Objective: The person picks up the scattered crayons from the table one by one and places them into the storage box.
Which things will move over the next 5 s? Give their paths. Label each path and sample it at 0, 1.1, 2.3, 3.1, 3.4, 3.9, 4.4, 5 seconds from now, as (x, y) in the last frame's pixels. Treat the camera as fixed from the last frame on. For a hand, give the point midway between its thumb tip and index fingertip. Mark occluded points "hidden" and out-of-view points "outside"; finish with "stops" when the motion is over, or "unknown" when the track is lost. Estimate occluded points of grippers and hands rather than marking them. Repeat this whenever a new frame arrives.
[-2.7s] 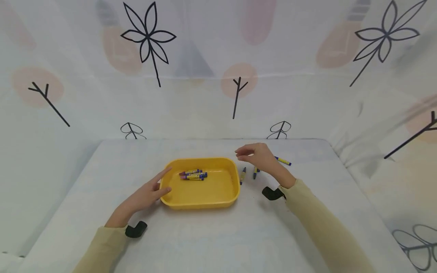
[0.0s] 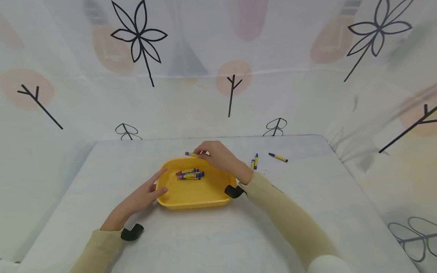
gray crayon with yellow wrapper: (194, 155) (190, 172) stops
blue crayon with yellow wrapper: (256, 161) (256, 161) (256, 161) (259, 167) (260, 162) (241, 163) (213, 162) (191, 159)
right hand: (202, 156) (198, 171) (257, 160) (269, 168) (269, 163) (251, 163) (224, 161) (201, 160)

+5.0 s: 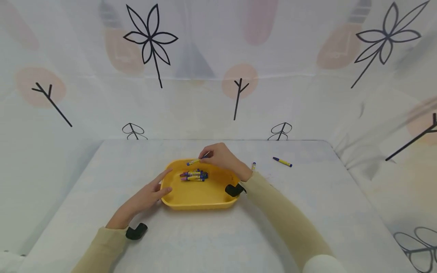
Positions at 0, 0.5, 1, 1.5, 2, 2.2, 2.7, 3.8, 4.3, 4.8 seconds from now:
blue crayon with yellow wrapper: (197, 160) (196, 167) stops
green crayon with yellow wrapper: (253, 168) (253, 168) (253, 168) (253, 168) (253, 168) (253, 168) (253, 172) (232, 161) (205, 160) (196, 160)
right hand: (206, 161) (203, 169) (201, 170) (218, 156) (259, 160) (262, 167) (261, 173) (241, 164) (214, 162) (205, 162)

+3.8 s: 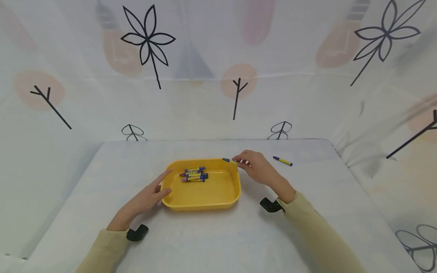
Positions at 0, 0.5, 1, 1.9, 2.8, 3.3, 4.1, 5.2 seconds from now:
green crayon with yellow wrapper: (231, 162) (204, 160) (196, 160) (193, 171) stops
dark purple crayon with yellow wrapper: (283, 161) (283, 161) (283, 161) (283, 161) (283, 161) (283, 161) (283, 161) (267, 159)
right hand: (241, 164) (214, 162) (204, 162) (202, 171) (213, 163) (261, 152) (295, 165) (282, 162)

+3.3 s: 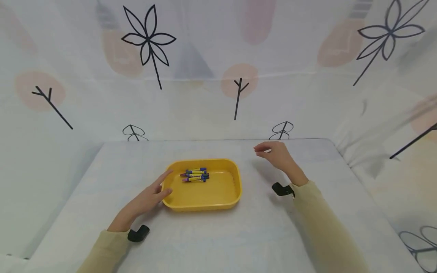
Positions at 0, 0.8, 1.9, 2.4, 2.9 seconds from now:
dark purple crayon with yellow wrapper: (284, 161) (284, 161) (269, 160) (240, 165) (215, 165)
right hand: (262, 152) (297, 166) (283, 163) (254, 167) (229, 163)

